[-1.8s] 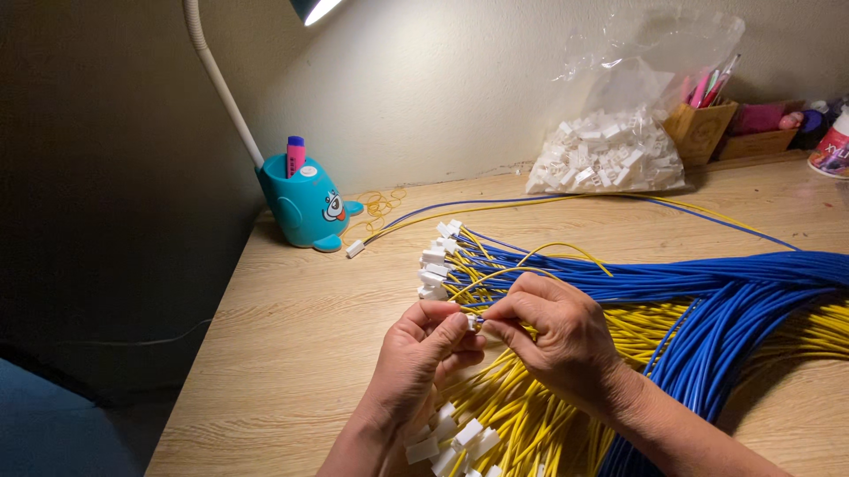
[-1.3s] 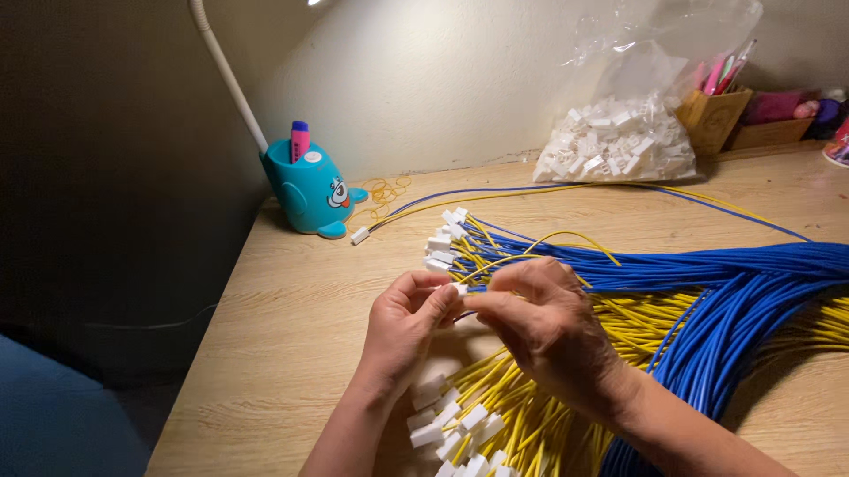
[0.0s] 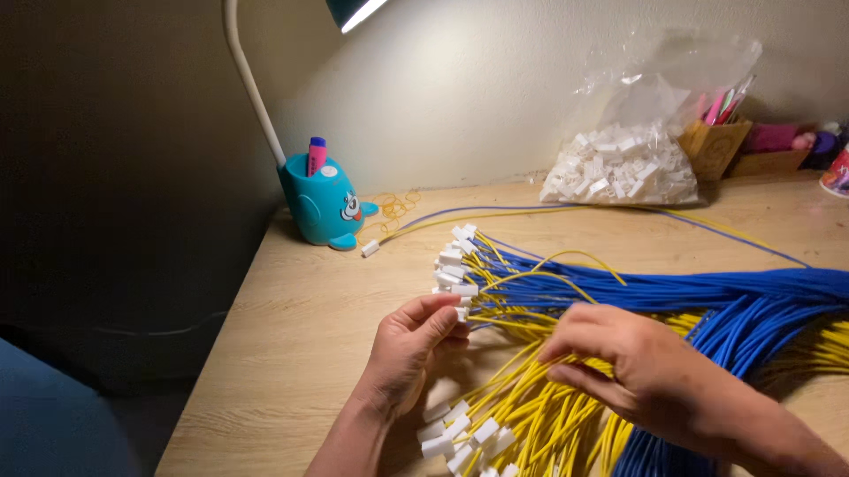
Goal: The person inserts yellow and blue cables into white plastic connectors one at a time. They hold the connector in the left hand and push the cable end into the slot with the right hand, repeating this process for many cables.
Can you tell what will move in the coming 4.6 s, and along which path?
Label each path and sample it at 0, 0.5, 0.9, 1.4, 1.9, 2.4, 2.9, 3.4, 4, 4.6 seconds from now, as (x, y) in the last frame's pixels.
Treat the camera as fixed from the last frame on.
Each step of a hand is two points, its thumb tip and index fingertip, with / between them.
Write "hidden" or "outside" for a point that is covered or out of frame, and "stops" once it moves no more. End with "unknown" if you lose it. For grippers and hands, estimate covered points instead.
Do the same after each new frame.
yellow cable with white connector: (462, 314) (464, 312) (466, 314) (467, 315) (467, 318) (469, 319) (474, 317) (477, 322) (456, 301) hidden
blue cable: hidden outside (536, 306) (512, 309) (517, 314) (515, 315) (497, 318) (498, 321) (499, 307) hidden
left hand: (455, 313)/(460, 301) (454, 311)/(457, 298) (459, 313)/(461, 303) (460, 313)/(462, 303) (459, 314)/(461, 306) (463, 317)/(463, 308) (469, 317)/(466, 309) (469, 321)/(468, 312) (457, 302)/(442, 310) (440, 293)/(464, 304)
right hand: (548, 372)/(544, 367) outside (575, 305)/(566, 305) (537, 309)/(533, 308) (547, 313)/(540, 310) (542, 314)/(539, 311) (511, 321)/(515, 323) (510, 324)/(512, 323) (488, 373)/(483, 370) (516, 332)/(522, 329)

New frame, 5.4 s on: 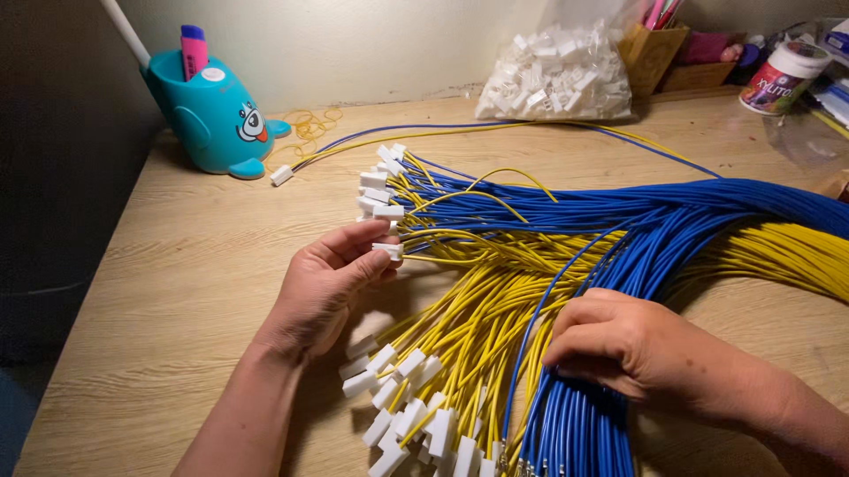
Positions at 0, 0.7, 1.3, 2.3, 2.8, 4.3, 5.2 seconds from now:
yellow cable with white connector: (387, 250) (412, 265) (408, 263) (406, 263) (402, 263) (413, 270) hidden
blue cable: (537, 391) (500, 394) (444, 262) (449, 257) (446, 257) (424, 267) hidden
left hand: (386, 256)/(389, 228) (405, 267)/(407, 256) (403, 266)/(406, 253) (399, 264)/(402, 252) (396, 264)/(400, 252) (406, 272)/(409, 263) (394, 242)/(382, 251)
right hand: (556, 370)/(548, 370) (494, 375)/(504, 373) (467, 259)/(474, 258) (474, 252)/(481, 254) (474, 252)/(482, 253) (431, 264)/(440, 270) (428, 312)/(436, 309)

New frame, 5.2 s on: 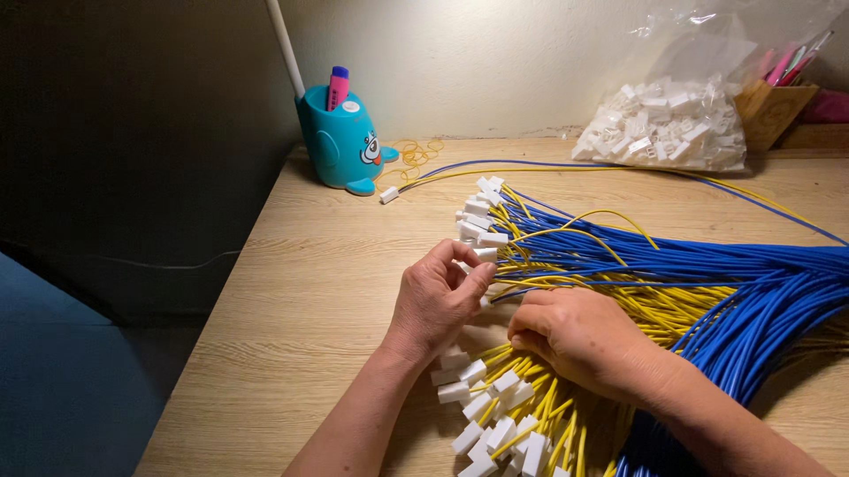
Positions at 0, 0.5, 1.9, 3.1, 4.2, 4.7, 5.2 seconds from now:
yellow cable with white connector: (480, 358) (484, 260) (485, 271) (486, 276) (506, 286) (487, 254) (491, 248)
blue cable: hidden hidden (606, 429) (531, 276) (526, 287) hidden hidden
left hand: (491, 267)/(480, 274) (463, 245)/(476, 263) (474, 267)/(479, 259) (478, 270)/(484, 266) (501, 281)/(502, 278) (481, 260)/(474, 285) (470, 254)/(484, 278)
right hand: (512, 339)/(519, 338) (551, 284)/(552, 286) (622, 390)/(622, 411) (551, 280)/(550, 283) (538, 290)/(543, 291) (508, 321)/(508, 320) (511, 344)/(522, 340)

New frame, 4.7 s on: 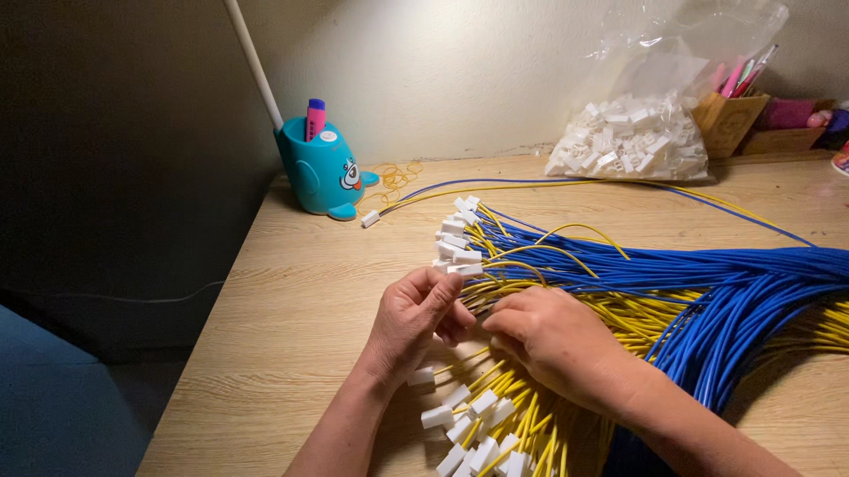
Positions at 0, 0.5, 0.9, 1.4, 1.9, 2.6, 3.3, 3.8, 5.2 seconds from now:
yellow cable with white connector: hidden (432, 397) (454, 304) (466, 304) (491, 335) (476, 306) (481, 302) (485, 308) (498, 315)
blue cable: hidden hidden hidden hidden (600, 463) (524, 299) (526, 280) (536, 302) (516, 317)
left hand: (458, 277)/(454, 303) (449, 272)/(464, 295) (440, 271)/(461, 288) (456, 287)/(462, 289) (479, 320)/(488, 328) (470, 289)/(483, 295) (472, 295)/(480, 260) (477, 303)/(490, 270) (493, 312)/(499, 308)
right hand: (489, 336)/(489, 335) (495, 358)/(505, 354) (533, 324)/(537, 321) (575, 340)/(566, 342) (595, 432)/(622, 440) (551, 307)/(544, 304) (550, 293)/(543, 289) (570, 307)/(561, 300) (531, 320)/(539, 327)

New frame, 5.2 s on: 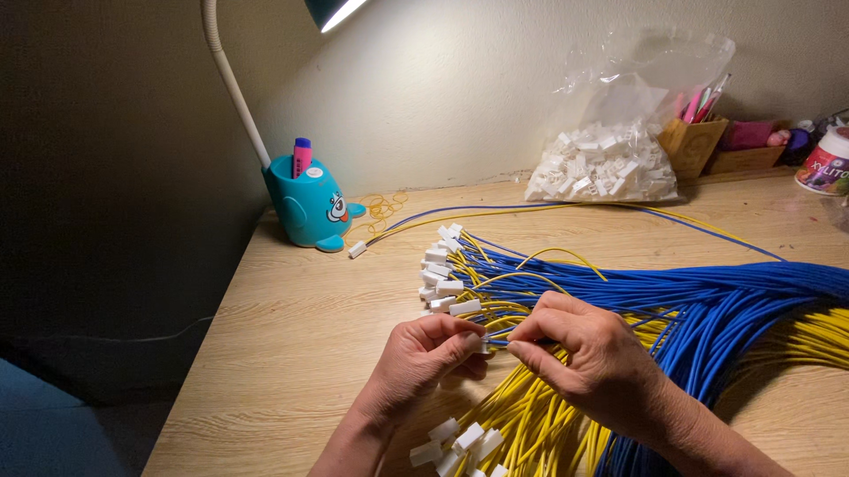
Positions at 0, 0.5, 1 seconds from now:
yellow cable with white connector: (480, 343) (445, 366) (445, 366)
blue cable: (499, 343) (478, 346) (478, 346)
yellow cable with white connector: hidden (445, 432) (444, 411)
left hand: (477, 339)/(483, 335) (442, 309)/(447, 309) (428, 302)/(449, 310)
right hand: (512, 346)/(520, 353) (504, 376)/(499, 376) (503, 365)/(508, 370)

